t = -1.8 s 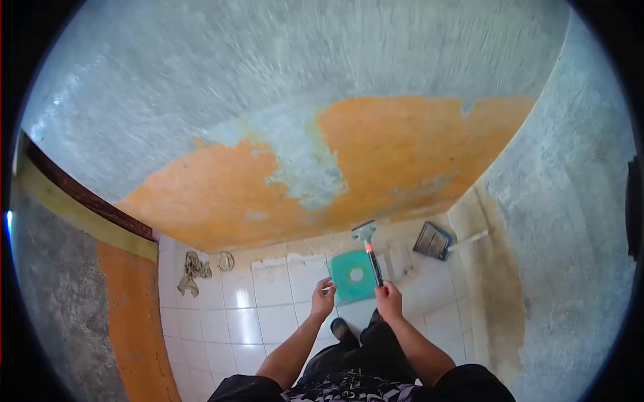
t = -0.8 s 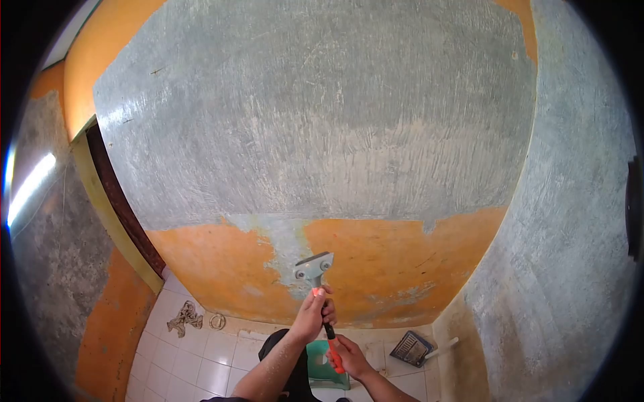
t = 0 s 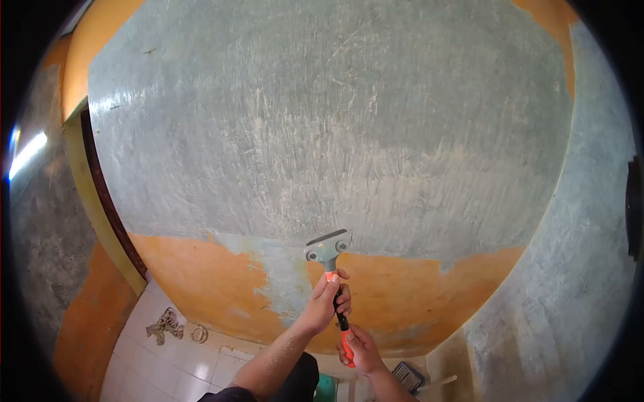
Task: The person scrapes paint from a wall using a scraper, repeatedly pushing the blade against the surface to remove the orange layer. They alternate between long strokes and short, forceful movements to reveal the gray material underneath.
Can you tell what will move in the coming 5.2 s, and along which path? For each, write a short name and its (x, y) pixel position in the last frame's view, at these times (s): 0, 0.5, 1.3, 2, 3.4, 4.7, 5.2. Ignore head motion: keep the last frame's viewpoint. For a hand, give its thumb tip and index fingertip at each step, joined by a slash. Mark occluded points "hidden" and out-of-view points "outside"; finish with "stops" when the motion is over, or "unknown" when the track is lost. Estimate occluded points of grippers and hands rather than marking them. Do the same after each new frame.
paint scraper with orange and black handle: (336, 294) (300, 40) outside outside outside outside outside
left hand: (336, 275)/(347, 279) (308, 6)/(317, 12) outside outside outside outside outside
right hand: (350, 332)/(340, 332) (319, 86)/(316, 86) outside/(333, 6) outside outside outside unknown

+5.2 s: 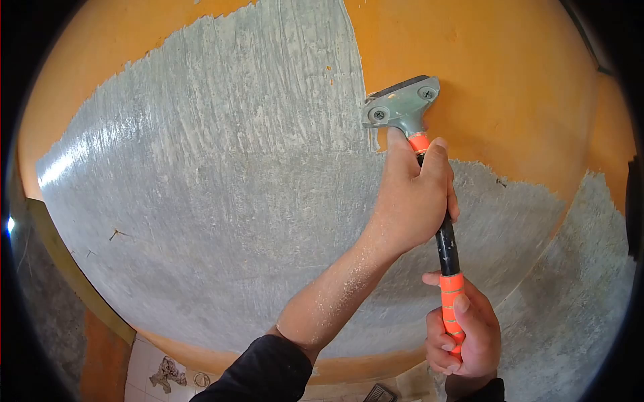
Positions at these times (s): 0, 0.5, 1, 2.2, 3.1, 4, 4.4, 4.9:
paint scraper with orange and black handle: (439, 206) (440, 199) (432, 159) (416, 250) (417, 237) (427, 207) (427, 202) (406, 223)
left hand: (440, 144)/(430, 135) (439, 132)/(432, 128) (429, 87)/(425, 91) (427, 206)/(431, 192) (430, 183)/(431, 170) (438, 131)/(434, 121) (437, 126)/(433, 119) (419, 153)/(414, 142)

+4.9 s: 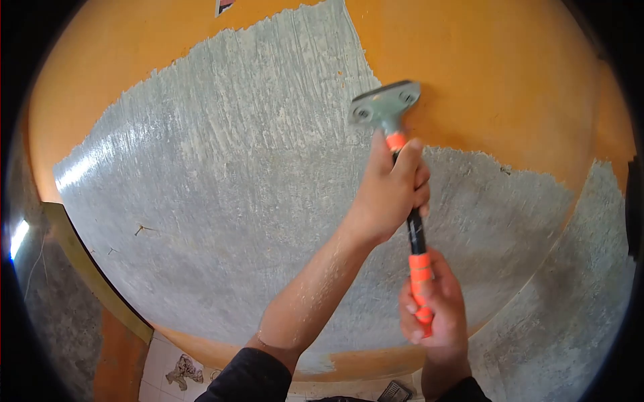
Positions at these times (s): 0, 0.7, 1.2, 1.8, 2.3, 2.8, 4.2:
paint scraper with orange and black handle: (412, 204) (388, 205) (392, 197) (386, 188) (424, 190) (436, 173) (439, 134)
left hand: (420, 142)/(416, 134) (366, 106)/(384, 123) (367, 95)/(380, 113) (364, 85)/(376, 102) (404, 92)/(422, 108) (411, 72)/(424, 89) (403, 39)/(418, 55)
right hand: (428, 281)/(413, 248) (416, 288)/(403, 248) (422, 281)/(409, 238) (420, 270)/(403, 229) (460, 261)/(430, 226) (474, 246)/(445, 211) (484, 202)/(453, 170)

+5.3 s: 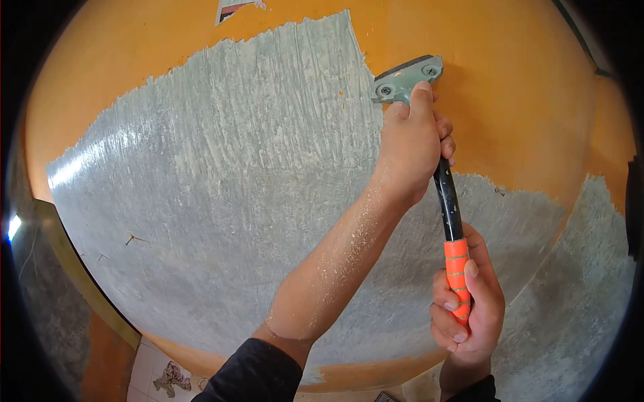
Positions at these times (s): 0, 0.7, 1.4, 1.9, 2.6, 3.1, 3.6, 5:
paint scraper with orange and black handle: (446, 186) (438, 150) (443, 122) (423, 169) (390, 200) (394, 192) (408, 189) (406, 182)
left hand: (426, 84)/(435, 103) (412, 50)/(421, 64) (403, 14)/(413, 28) (394, 57)/(406, 73) (367, 96)/(376, 112) (366, 84)/(376, 98) (371, 84)/(383, 96) (368, 71)/(375, 82)
right hand: (478, 258)/(452, 228) (479, 219)/(447, 191) (491, 176)/(453, 144) (466, 249)/(439, 205) (410, 289)/(424, 254) (415, 287)/(433, 244) (436, 277)/(446, 229) (446, 276)/(453, 226)

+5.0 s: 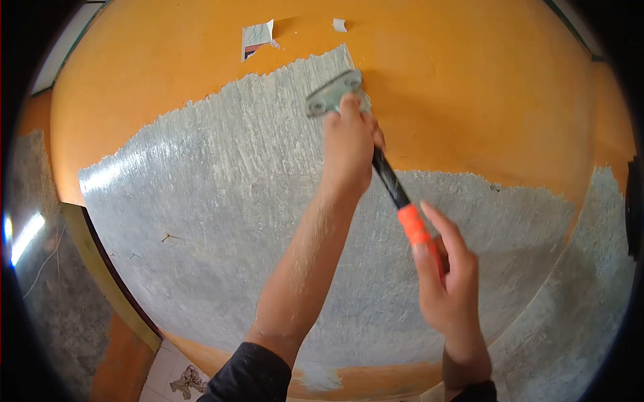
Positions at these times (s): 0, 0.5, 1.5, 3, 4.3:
paint scraper with orange and black handle: (386, 176) (407, 184) (409, 144) (424, 282) (407, 250)
left hand: (356, 96)/(364, 104) (389, 98)/(401, 114) (383, 61)/(400, 78) (419, 236)/(437, 242) (411, 189)/(420, 203)
right hand: (422, 246)/(426, 207) (442, 248)/(416, 228) (442, 192)/(417, 178) (439, 334)/(419, 319) (420, 306)/(397, 290)

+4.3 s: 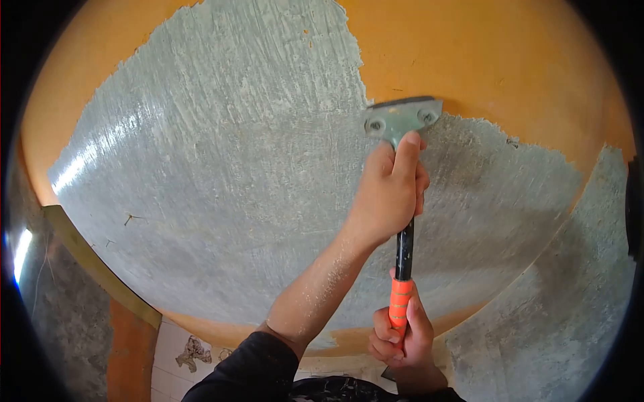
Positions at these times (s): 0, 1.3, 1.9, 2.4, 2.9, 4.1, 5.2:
paint scraper with orange and black handle: (406, 221) (425, 203) (424, 195) (419, 174) (423, 194) (428, 146) (431, 140)
left hand: (411, 135)/(422, 155) (419, 103)/(432, 122) (417, 93)/(428, 111) (407, 70)/(421, 89) (415, 95)/(426, 116) (408, 36)/(422, 61) (405, 30)/(420, 54)
right hand: (421, 297)/(391, 271) (449, 283)/(412, 260) (452, 276)/(415, 255) (449, 257)/(412, 237) (452, 278)/(417, 259) (468, 234)/(425, 211) (475, 226)/(433, 204)

